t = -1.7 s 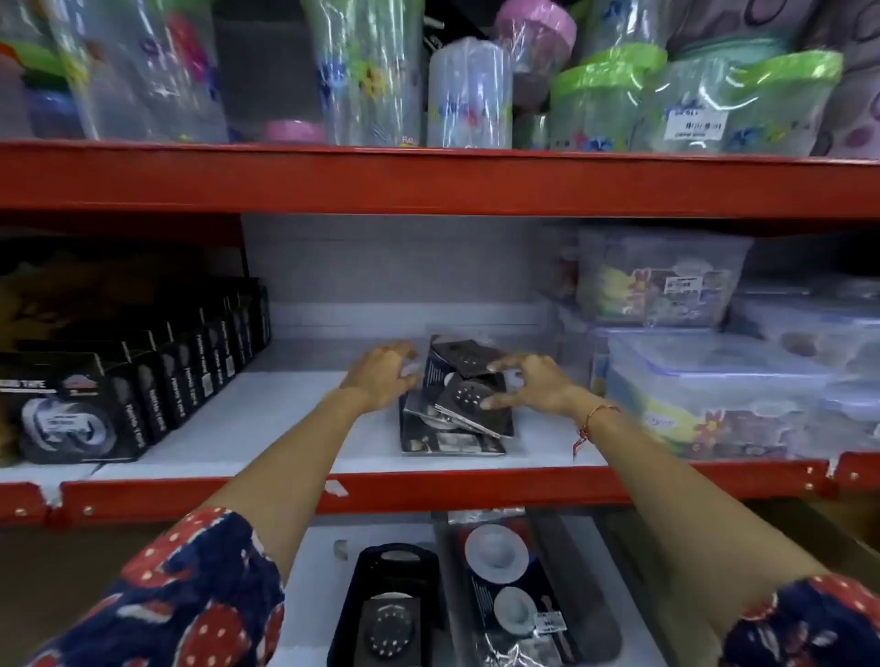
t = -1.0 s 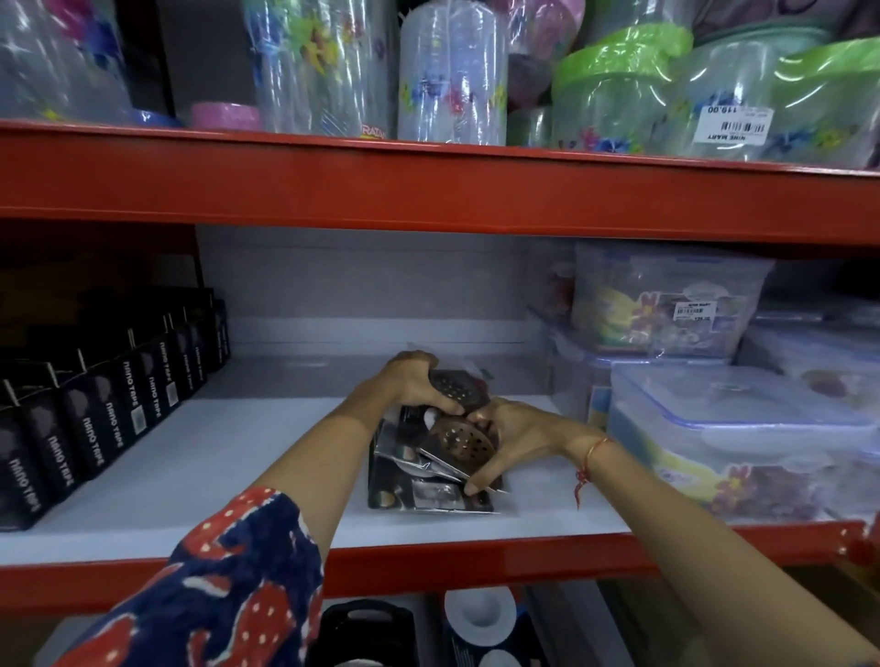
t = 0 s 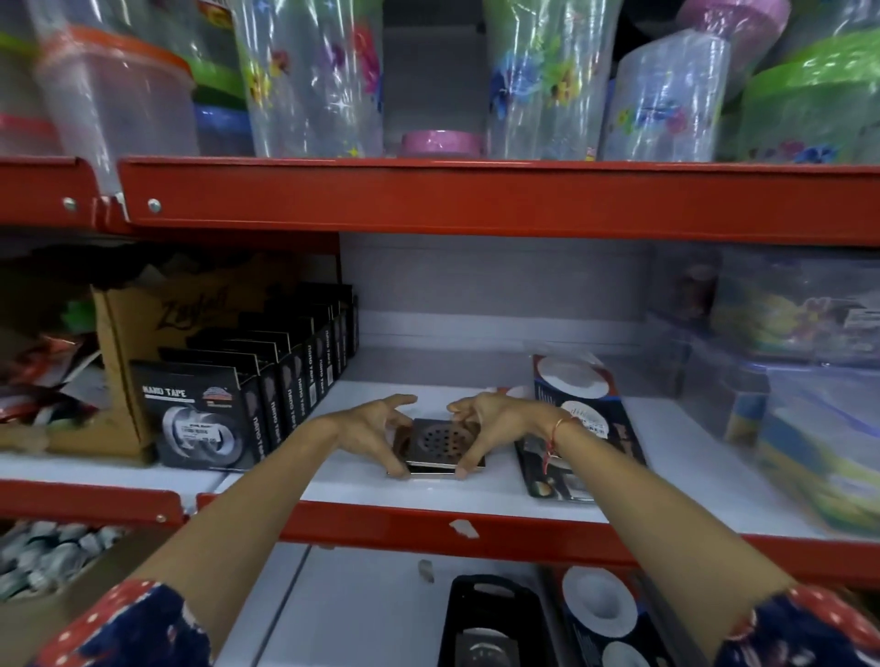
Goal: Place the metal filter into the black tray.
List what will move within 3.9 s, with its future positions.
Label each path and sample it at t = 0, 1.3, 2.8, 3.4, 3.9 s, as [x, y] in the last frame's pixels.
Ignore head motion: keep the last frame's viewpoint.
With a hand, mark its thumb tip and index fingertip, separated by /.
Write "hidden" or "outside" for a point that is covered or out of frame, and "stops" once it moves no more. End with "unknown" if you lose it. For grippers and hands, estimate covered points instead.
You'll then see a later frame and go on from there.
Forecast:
square perforated metal filter: [443, 440] [481, 458] [481, 458] [433, 464] [447, 555]
packaged sink strainer set: [582, 413] [588, 412] [631, 437] [622, 433] [622, 433]
left hand: [406, 481]/[415, 400] [508, 380]/[522, 385] [493, 394]/[481, 390] [374, 468]/[364, 469] [360, 476]/[360, 478]
right hand: [457, 475]/[453, 411] [604, 383]/[603, 397] [579, 393]/[576, 370] [416, 480]/[431, 419] [454, 542]/[465, 433]

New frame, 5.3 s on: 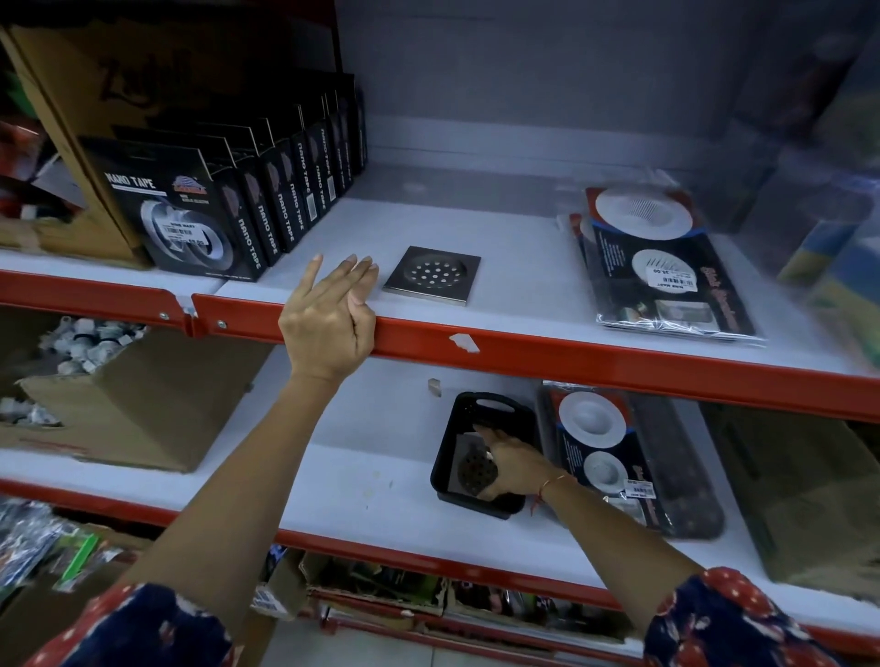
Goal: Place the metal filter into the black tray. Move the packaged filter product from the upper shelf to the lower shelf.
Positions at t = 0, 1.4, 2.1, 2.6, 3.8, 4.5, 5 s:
square perforated metal filter: [433, 274] [435, 275] [436, 374] [465, 435] [486, 466] stops
left hand: [346, 286]/[369, 264] [346, 286]/[366, 260] [350, 287]/[368, 266] [349, 285]/[367, 266] [420, 259]/[426, 275] [608, 231]/[601, 241] [611, 235]/[601, 228]
right hand: [480, 501]/[474, 423] [434, 301]/[456, 244] [442, 445]/[453, 318] [465, 478]/[472, 395] [490, 395]/[480, 365] [714, 244]/[708, 250] [732, 258]/[724, 242]

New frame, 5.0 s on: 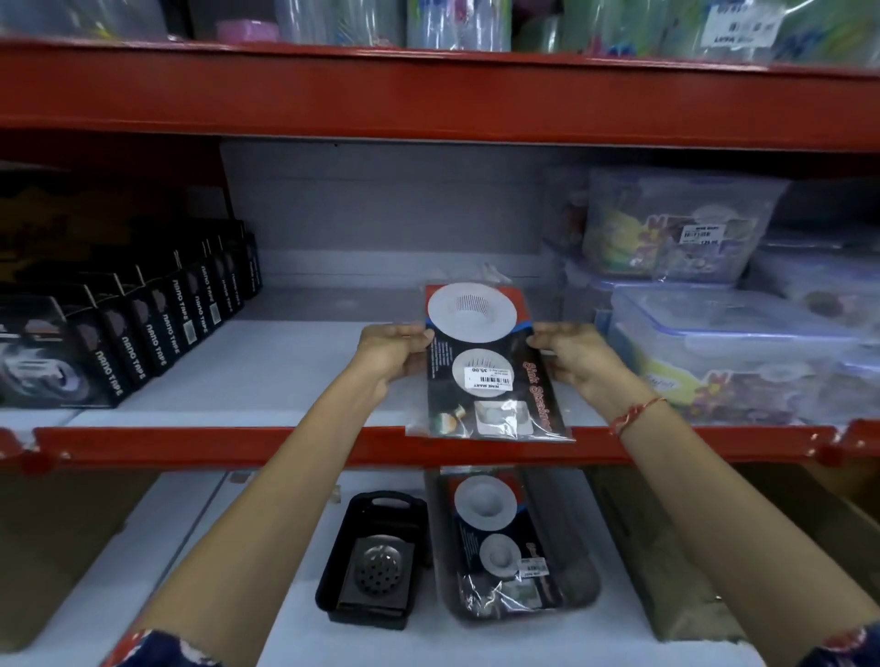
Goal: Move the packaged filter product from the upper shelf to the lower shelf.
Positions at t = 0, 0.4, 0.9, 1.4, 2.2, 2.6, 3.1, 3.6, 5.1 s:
packaged sink strainer set: [484, 362] [487, 474] outside [519, 601] [510, 583] [525, 628] stops
packaged sink strainer set: hidden hidden [479, 364] [479, 364] [479, 364] [479, 364] [479, 364] [489, 364] [528, 598]
left hand: [432, 336]/[428, 330] [423, 448]/[419, 434] outside/[447, 664] [462, 612]/[456, 586] [467, 555]/[476, 539] [463, 418]/[482, 414] [425, 365]/[425, 356] [438, 364]/[430, 350] [467, 619]/[461, 591]
right hand: [528, 344]/[526, 333] [546, 450]/[541, 422] outside/[595, 658] [581, 601]/[566, 594] [529, 543]/[521, 511] [541, 395]/[531, 378] [551, 351]/[545, 356] [554, 373]/[549, 355] [603, 602]/[592, 584]

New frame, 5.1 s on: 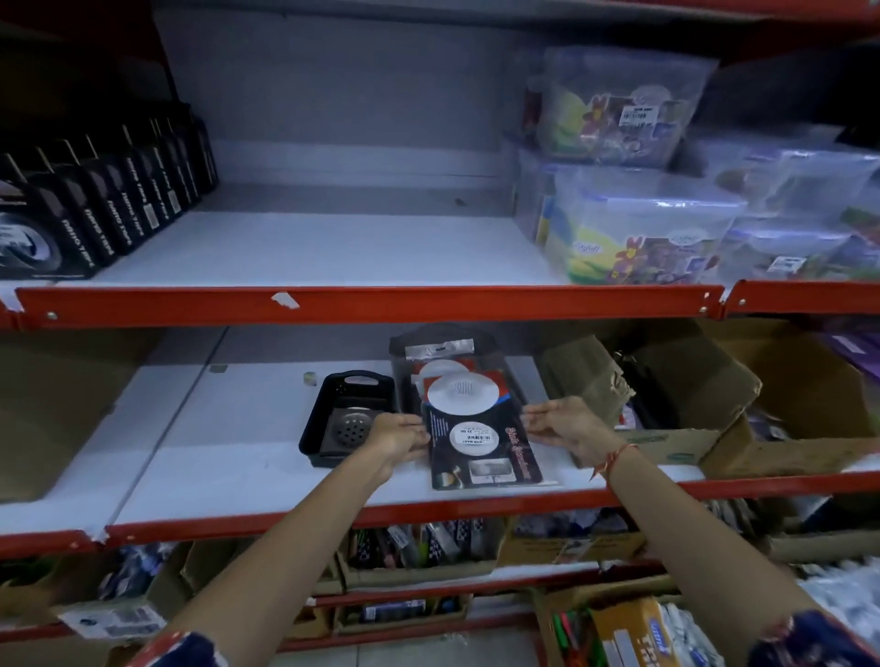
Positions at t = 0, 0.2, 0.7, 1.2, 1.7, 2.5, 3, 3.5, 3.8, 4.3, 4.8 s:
packaged sink strainer set: [461, 378] [461, 378] [461, 378] [461, 378] [461, 378] [461, 378] [461, 378] [479, 362] [482, 373] hidden hidden
packaged sink strainer set: [474, 430] [476, 411] [471, 408] [472, 404] [472, 404] [470, 404] [469, 413] [459, 386] [457, 394] stops
gray plastic tray: [458, 378] [458, 378] [458, 378] [458, 378] [458, 378] [458, 378] [458, 378] [458, 378] [458, 378] [465, 388] [460, 398]
left hand: [425, 443]/[420, 429] [428, 424]/[426, 411] [364, 407]/[363, 397] [334, 452]/[349, 408] [323, 448]/[345, 398] [417, 370]/[420, 379] [437, 381]/[428, 396] [440, 366]/[429, 365] [444, 382]/[428, 381] [369, 420]/[369, 409] [343, 479]/[380, 453]
right hand: [531, 427]/[525, 418] [527, 406]/[522, 400] [437, 373]/[435, 366] [370, 461]/[373, 419] [366, 453]/[367, 405] [474, 364]/[480, 359] [493, 390]/[505, 394] [484, 378]/[486, 377] [491, 385]/[495, 386] [455, 415]/[453, 415] [439, 468]/[432, 462]

